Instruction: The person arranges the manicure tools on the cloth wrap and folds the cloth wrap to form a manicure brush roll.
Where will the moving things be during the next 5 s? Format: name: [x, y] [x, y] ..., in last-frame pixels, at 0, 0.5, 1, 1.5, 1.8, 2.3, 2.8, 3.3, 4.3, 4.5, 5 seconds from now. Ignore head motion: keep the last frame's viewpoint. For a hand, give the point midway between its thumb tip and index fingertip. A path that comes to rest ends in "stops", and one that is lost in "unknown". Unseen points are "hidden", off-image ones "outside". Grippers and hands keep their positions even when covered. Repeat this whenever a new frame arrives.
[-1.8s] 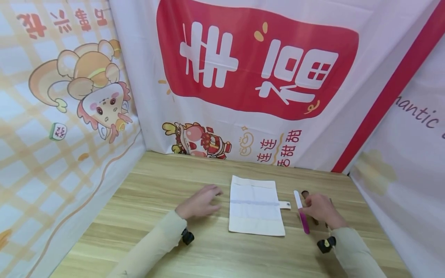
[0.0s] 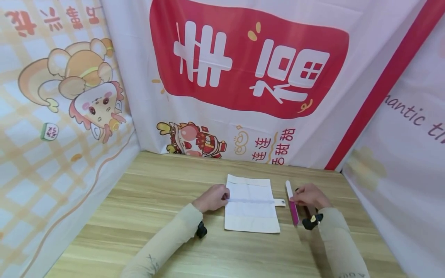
pink and white nail file: [292, 202] [277, 190] [252, 180] [237, 174] [234, 178] [234, 187] [234, 193] [233, 197] stops
right hand: [289, 199] [273, 186] [248, 177] [235, 172] [232, 176] [232, 184] [233, 189] [233, 191] [229, 182] [229, 184] [228, 189]

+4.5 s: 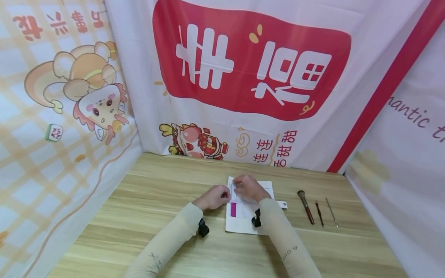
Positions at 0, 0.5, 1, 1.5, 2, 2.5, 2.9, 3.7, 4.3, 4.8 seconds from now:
pink and white nail file: [234, 200] [234, 201] [232, 209] stops
large fluffy brush: [306, 207] [306, 207] [306, 207] [306, 207] [306, 207] [306, 208] [305, 205] [270, 184] [244, 180] [242, 183]
left hand: [226, 200] [226, 200] [227, 199] [234, 199] [237, 201] [237, 202] [237, 202] stops
right hand: [230, 186] [230, 190] [243, 188] [279, 190] [304, 199] [302, 204] [301, 203] [265, 181] [241, 177] [239, 182]

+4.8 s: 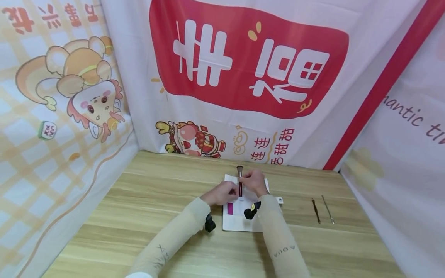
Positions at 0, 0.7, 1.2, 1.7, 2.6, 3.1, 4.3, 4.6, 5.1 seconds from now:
large fluffy brush: [240, 181] [240, 196] [239, 196] [240, 200] [242, 202] [242, 208] stops
thin dark red brush: [316, 211] [316, 211] [316, 211] [316, 211] [316, 211] [316, 211] [315, 210] [313, 209] [307, 207]
left hand: [233, 197] [234, 198] [234, 198] [234, 198] [234, 198] [237, 197] [244, 200] stops
right hand: [237, 180] [238, 193] [237, 185] [238, 186] [238, 191] [258, 188] [314, 207] [311, 207] [303, 206]

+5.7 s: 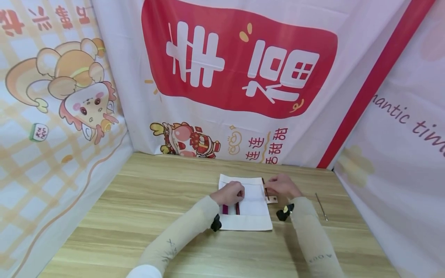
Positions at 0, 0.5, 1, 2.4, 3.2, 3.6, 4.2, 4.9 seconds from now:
thin dark red brush: [266, 189] [246, 184] [244, 189] [245, 196] [244, 203] [245, 204] [244, 208] [244, 208]
right hand: [262, 187] [244, 179] [241, 185] [242, 188] [242, 193] [242, 194] [278, 183] [318, 202]

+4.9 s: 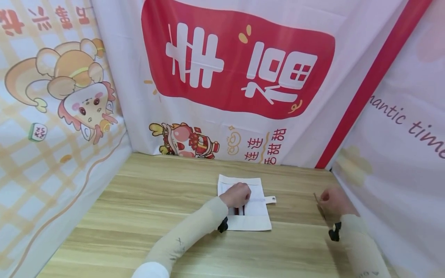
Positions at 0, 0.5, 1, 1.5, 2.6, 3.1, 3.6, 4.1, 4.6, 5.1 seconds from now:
metal cuticle pusher: [319, 206] [318, 205] [312, 207] [289, 195] [249, 186] [245, 188] [248, 193] [247, 198] [246, 202] [247, 204]
right hand: [316, 202] [316, 206] [310, 208] [287, 196] [248, 179] [244, 187] [249, 190] [246, 186] [245, 190] [246, 192]

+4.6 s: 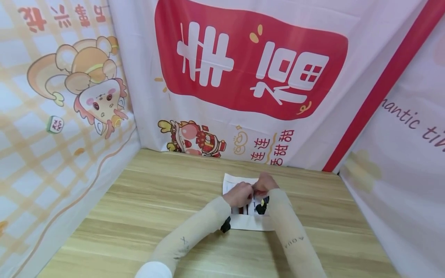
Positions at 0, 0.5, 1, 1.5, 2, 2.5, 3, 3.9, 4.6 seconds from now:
metal cuticle pusher: [253, 201] [253, 202] [253, 192] stops
left hand: [247, 199] [247, 198] [231, 186] [229, 190] [226, 191] [217, 209] [218, 228] [211, 214] [213, 201]
right hand: [251, 189] [251, 192] [264, 197] [256, 229] [261, 227] [265, 208] [258, 195] [271, 228] [273, 212]

